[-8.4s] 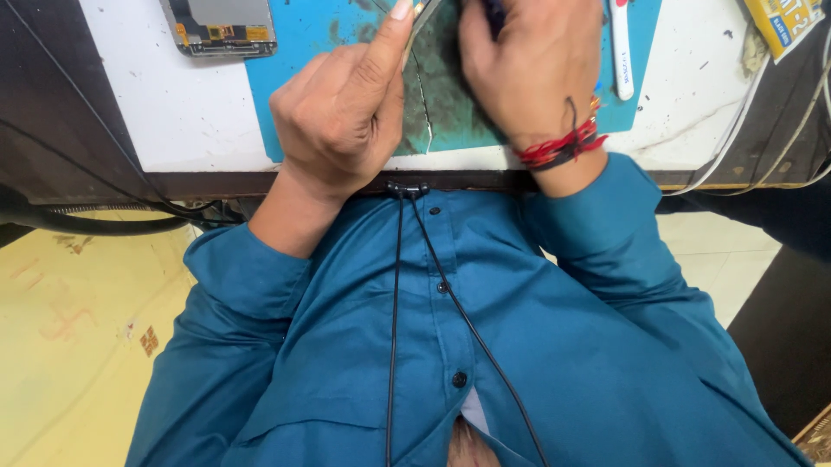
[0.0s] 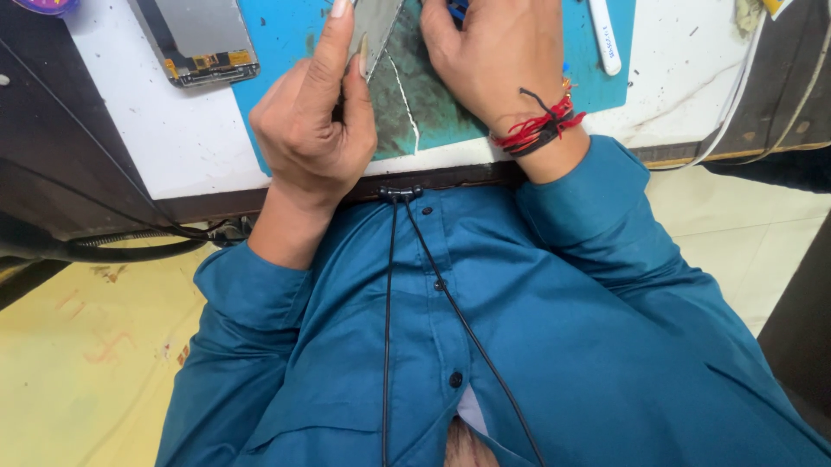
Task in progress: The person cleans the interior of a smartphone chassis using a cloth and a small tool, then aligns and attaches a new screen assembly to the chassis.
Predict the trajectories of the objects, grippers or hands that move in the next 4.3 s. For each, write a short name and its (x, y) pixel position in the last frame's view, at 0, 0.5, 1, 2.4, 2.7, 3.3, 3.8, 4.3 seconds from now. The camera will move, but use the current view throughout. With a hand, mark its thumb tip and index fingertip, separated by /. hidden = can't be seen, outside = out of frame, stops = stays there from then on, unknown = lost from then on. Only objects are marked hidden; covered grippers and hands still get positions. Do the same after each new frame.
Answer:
gray smartphone chassis: (374, 26) (377, 28) (378, 25) (264, 8) (285, 45) outside (132, 39) (307, 60)
blue utility knife: (500, 32) (483, 54) (461, 106) outside stops
stained pale yellow cloth: (749, 13) (749, 13) (749, 13) (749, 13) (749, 13) (749, 13) outside outside
yellow MT-2 glue tube: (776, 4) (776, 4) (776, 4) (776, 4) outside outside stops
left hand: (354, 58)/(341, 4) (357, 59)/(348, 3) (358, 54)/(352, 3) (292, 55)/outside (296, 116)/outside outside outside (288, 94)/(215, 25)
right hand: outside/(447, 2) (422, 23)/(416, 12) (383, 91)/(386, 83) outside outside outside (650, 31)/outside (352, 1)/outside

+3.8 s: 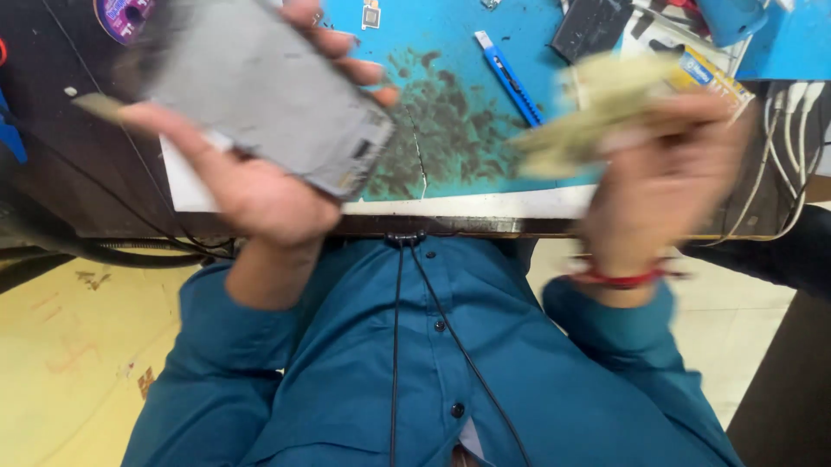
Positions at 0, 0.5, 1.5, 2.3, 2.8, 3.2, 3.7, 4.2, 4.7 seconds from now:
gray smartphone chassis: (260, 97) (362, 130) (407, 124) (417, 150) (412, 147) (418, 148) (437, 144) (415, 79) (415, 123)
stained pale yellow cloth: (600, 114) (377, 62) (462, 131) (403, 83) (403, 83) (427, 108) (566, 172) (569, 153) (460, 107)
left hand: (128, 139)/(294, 59) (347, 148)/(302, 91) (364, 128)/(332, 68) (456, 210)/(452, 179) (452, 205)/(446, 179) (453, 207)/(448, 177) (446, 206)/(465, 135) (452, 139)/(404, 21) (449, 161)/(433, 77)
right hand: (626, 144)/(650, 127) (418, 94)/(405, 76) (475, 137)/(479, 127) (430, 93)/(440, 90) (427, 98)/(437, 95) (439, 105)/(453, 104) (584, 159)/(582, 159) (594, 142)/(594, 139) (466, 93)/(479, 98)

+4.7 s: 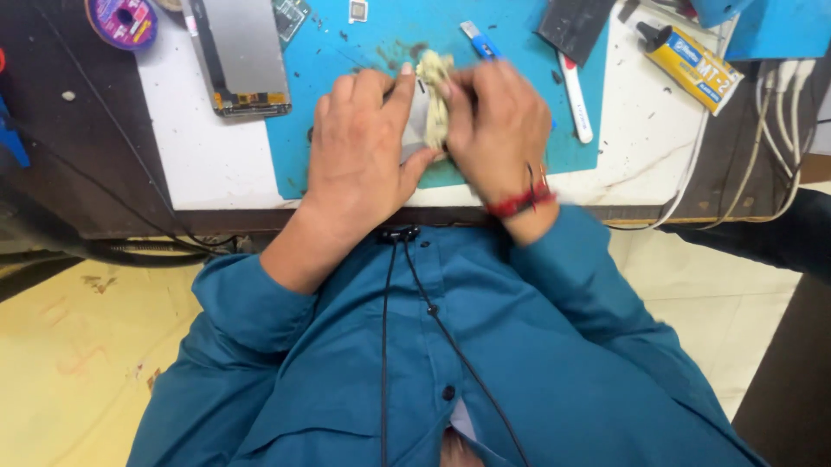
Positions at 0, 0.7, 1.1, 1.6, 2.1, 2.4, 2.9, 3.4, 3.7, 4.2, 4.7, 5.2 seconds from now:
gray smartphone chassis: (387, 117) (379, 115) (373, 123) (378, 107) (380, 118) (382, 122) (397, 116) (407, 119) (404, 118) (413, 125) stops
blue utility knife: (491, 54) (491, 54) (491, 54) (491, 54) (491, 54) (491, 54) (494, 69) (485, 53) (393, 76) hidden hidden hidden
stained pale yellow cloth: (435, 97) (434, 105) (427, 88) (431, 87) (429, 93) (486, 186) (568, 33) stops
left hand: (431, 153)/(408, 66) (436, 160)/(411, 70) (434, 161)/(406, 73) (435, 154)/(407, 64) (433, 156)/(407, 66) (437, 159)/(407, 67) (406, 97)/(393, 66) (392, 146)/(400, 149) (416, 189)/(417, 179) (392, 167)/(356, 105) (389, 161)/(366, 111) (389, 160)/(367, 111)
right hand: (444, 82)/(458, 86) (451, 86)/(463, 91) (443, 71)/(459, 82) (445, 82)/(462, 92) (454, 94)/(461, 90) (510, 159)/(515, 154) (503, 93)/(523, 97) (519, 55)/(513, 16) (469, 87)/(439, 46) (401, 91)/(393, 81) (406, 89)/(400, 80) (403, 95)/(397, 90)

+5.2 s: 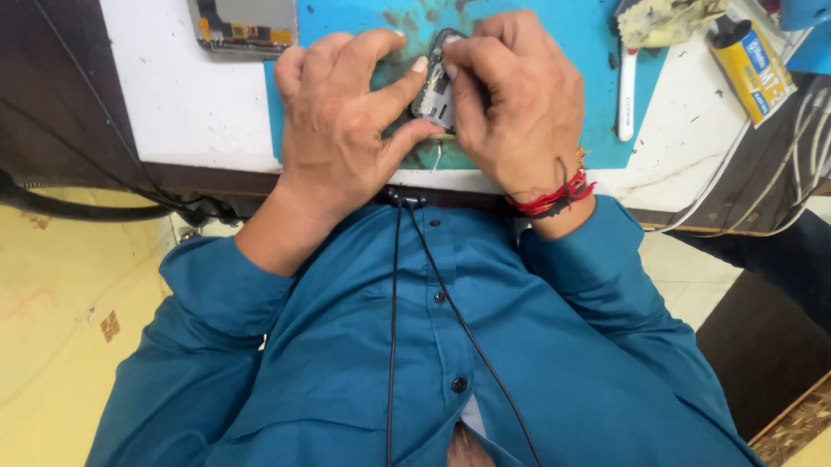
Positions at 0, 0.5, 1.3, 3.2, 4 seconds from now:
gray smartphone chassis: (478, 93) (478, 89) (481, 88) (490, 95) (504, 84)
left hand: (432, 132)/(414, 72) (432, 133)/(414, 72) (429, 133)/(410, 75) (442, 128)/(441, 17) (439, 117)/(438, 18)
right hand: (463, 59)/(460, 52) (465, 61)/(460, 53) (462, 62)/(457, 54) (471, 59)/(463, 55) (476, 81)/(450, 63)

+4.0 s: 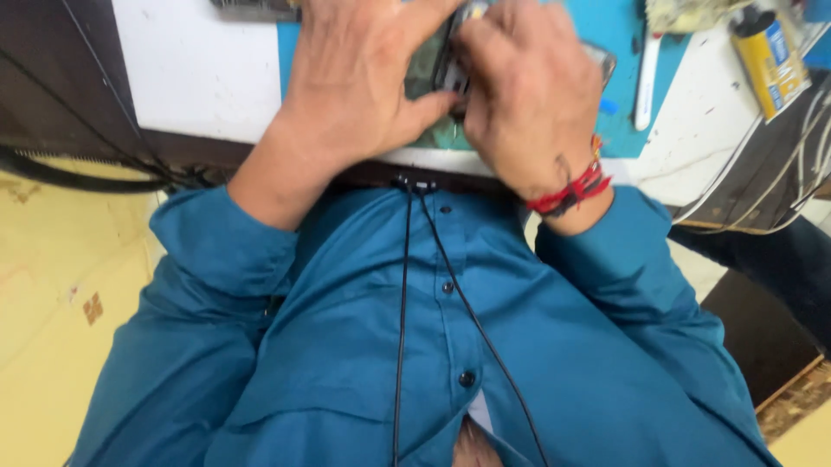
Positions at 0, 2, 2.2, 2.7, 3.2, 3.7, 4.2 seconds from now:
blue utility knife: (591, 99) (577, 112) (584, 113) (582, 113) (581, 113) (581, 113) (593, 99)
left hand: (451, 102)/outside (443, 108)/(443, 23) (445, 112)/(454, 16) (449, 109)/(454, 5) stops
right hand: (491, 66)/(468, 45) (474, 93)/(458, 78) (479, 67)/(471, 56) (470, 97)/(457, 86) (478, 80)/(463, 66) stops

